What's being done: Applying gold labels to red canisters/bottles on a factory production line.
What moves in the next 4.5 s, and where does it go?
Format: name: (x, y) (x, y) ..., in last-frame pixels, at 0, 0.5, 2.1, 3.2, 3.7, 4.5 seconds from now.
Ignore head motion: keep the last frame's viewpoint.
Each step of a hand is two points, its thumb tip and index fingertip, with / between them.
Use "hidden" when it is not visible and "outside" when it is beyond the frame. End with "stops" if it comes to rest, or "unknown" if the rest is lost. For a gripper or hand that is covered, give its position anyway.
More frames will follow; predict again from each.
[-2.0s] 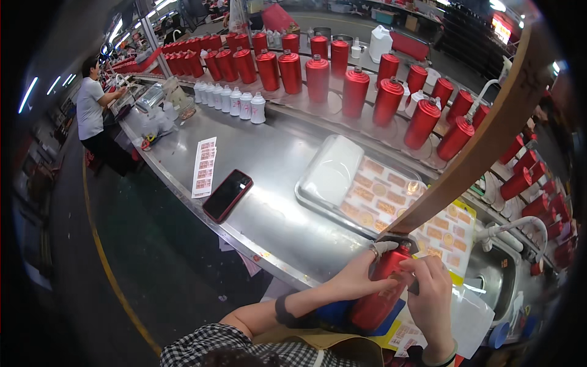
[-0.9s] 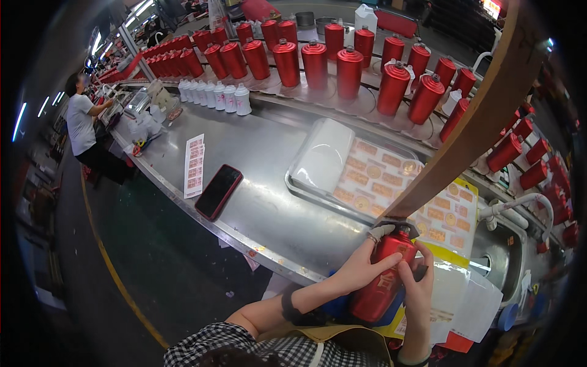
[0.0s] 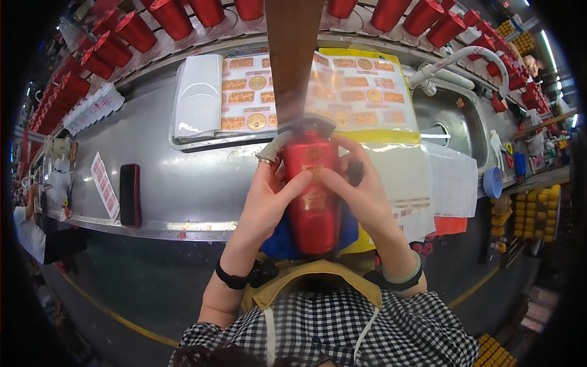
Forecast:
red bottle with gold characters: (313, 193) (313, 191) (320, 200) (324, 186) (312, 190) (311, 187)
dark flat squeegee: (354, 172) (354, 171) hidden (356, 165) (372, 142) (384, 200)
left hand: (307, 173)/(292, 135) (309, 176)/(292, 136) (294, 176)/(296, 153) (324, 170)/(297, 135) (343, 201)/(330, 156) (228, 126)/(226, 102)
right hand: (319, 176)/(332, 140) (316, 175)/(331, 140) (334, 218)/(316, 210) (356, 154)/(360, 142) (372, 127)/(369, 110) (393, 192)/(390, 178)

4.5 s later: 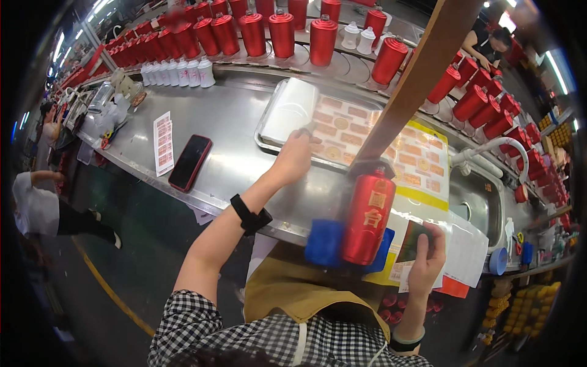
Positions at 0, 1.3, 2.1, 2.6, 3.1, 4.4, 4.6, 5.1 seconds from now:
red bottle with gold characters: (369, 218) (369, 218) (369, 218) (369, 218) (369, 218) (365, 214) (368, 216) (361, 204)
dark flat squeegee: (415, 241) (371, 272) (368, 266) (365, 264) (359, 273) (368, 269) (380, 272) (373, 267)
left hand: (307, 148)/(311, 128) (349, 283)/(339, 238) (346, 275)/(343, 234) (322, 243)/(322, 206) (316, 252)/(318, 219) (356, 257)/(357, 203) (368, 247)/(373, 197) (364, 217)/(374, 166)
right hand: (423, 236)/(423, 225) (374, 268)/(382, 256) (370, 261)/(375, 252) (361, 267)/(372, 257) (365, 270)/(373, 259) (376, 265)/(383, 255) (385, 266)/(392, 256) (377, 262)/(387, 252)

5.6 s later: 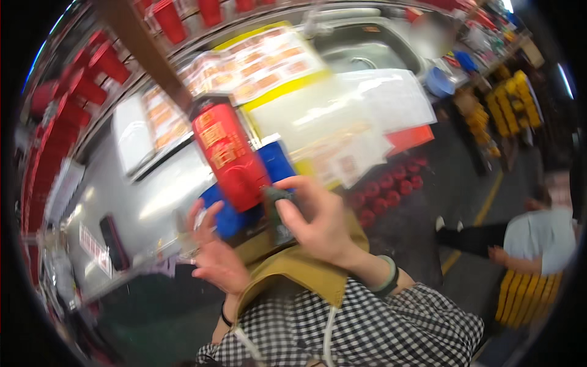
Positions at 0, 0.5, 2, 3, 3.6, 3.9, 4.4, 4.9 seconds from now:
red bottle with gold characters: (230, 156) (230, 156) (225, 173) (219, 167) stops
dark flat squeegee: (278, 214) (273, 221) hidden (303, 77) (307, 162) (312, 164) (295, 167) (286, 169)
gold label strip with round seal: hidden hidden hidden (244, 115) (246, 193) (243, 198) (241, 190) (241, 191)
left hand: (192, 277)/(177, 209) (210, 299)/(196, 219) (263, 221)/(203, 194) (179, 213)/(175, 130) (215, 205)/(200, 182) (246, 214)/(237, 180) (212, 206)/(202, 182) (214, 203)/(203, 182)
right hand: (280, 203)/(279, 187) (272, 211)/(271, 194) (298, 59)/(310, 57) (258, 80)/(239, 83) (279, 171)/(274, 165) (273, 176)/(257, 164) (271, 172)/(267, 163) (260, 175)/(262, 175)

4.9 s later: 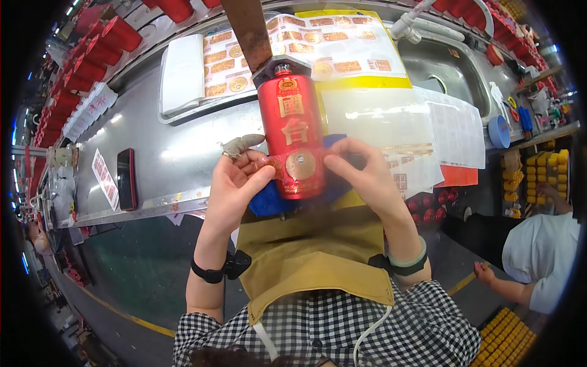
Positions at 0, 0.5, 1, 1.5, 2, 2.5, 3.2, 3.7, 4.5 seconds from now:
gold label strip with round seal: (300, 165) (300, 166) (300, 166) (299, 165) (294, 165) (286, 163) stops
left hand: (267, 168)/(261, 140) (269, 167)/(261, 136) (269, 167)/(260, 138) (268, 166)/(260, 139) (299, 187)/(277, 119) (293, 166)/(263, 110) stops

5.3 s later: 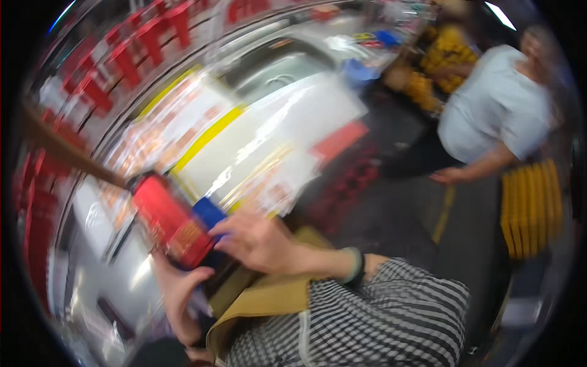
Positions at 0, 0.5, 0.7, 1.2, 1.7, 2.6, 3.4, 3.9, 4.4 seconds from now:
gold label strip with round seal: (180, 240) (184, 243) (185, 247) (188, 240) (184, 242) (193, 232) (195, 229) (196, 228) (186, 242)
left hand: (206, 262)/(165, 231) (216, 249)/(158, 225) (217, 258)/(159, 228) (182, 229)/(143, 210) (181, 237)/(142, 214) (207, 255)/(146, 232) (194, 268)/(149, 230) (211, 263)/(153, 229) (205, 259)/(153, 234)
right hand: (224, 244)/(221, 231) (228, 248)/(198, 234) (229, 251)/(199, 238) (228, 250)/(201, 243) (218, 238)/(207, 228) (217, 252)/(209, 237) (208, 264)/(200, 238) (209, 262)/(200, 238) (212, 254)/(206, 231)

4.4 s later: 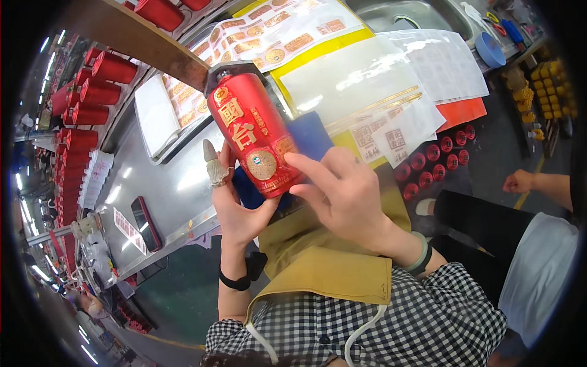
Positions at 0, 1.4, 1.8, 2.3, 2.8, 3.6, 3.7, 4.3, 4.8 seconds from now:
gold label strip with round seal: (262, 163) (257, 168) (260, 166) (260, 164) (258, 156) (268, 159) (268, 160) (275, 153) (271, 156)
small metal blade: hidden hidden hidden hidden hidden (298, 183) (301, 183) (287, 227) (285, 229)
left hand: (277, 188)/(221, 143) (276, 190)/(229, 145) (279, 188)/(231, 141) (279, 184)/(244, 144) (280, 181)/(225, 133) (287, 181)/(237, 138) (289, 182)/(236, 138) (285, 180)/(223, 137) (283, 183)/(226, 140)
right hand: (293, 189)/(296, 159) (300, 212)/(299, 181) (296, 206)/(297, 173) (303, 230)/(312, 221) (292, 230)/(309, 225) (320, 188)/(314, 186) (321, 188)/(317, 190) (312, 241)/(298, 230) (312, 238)/(296, 227)

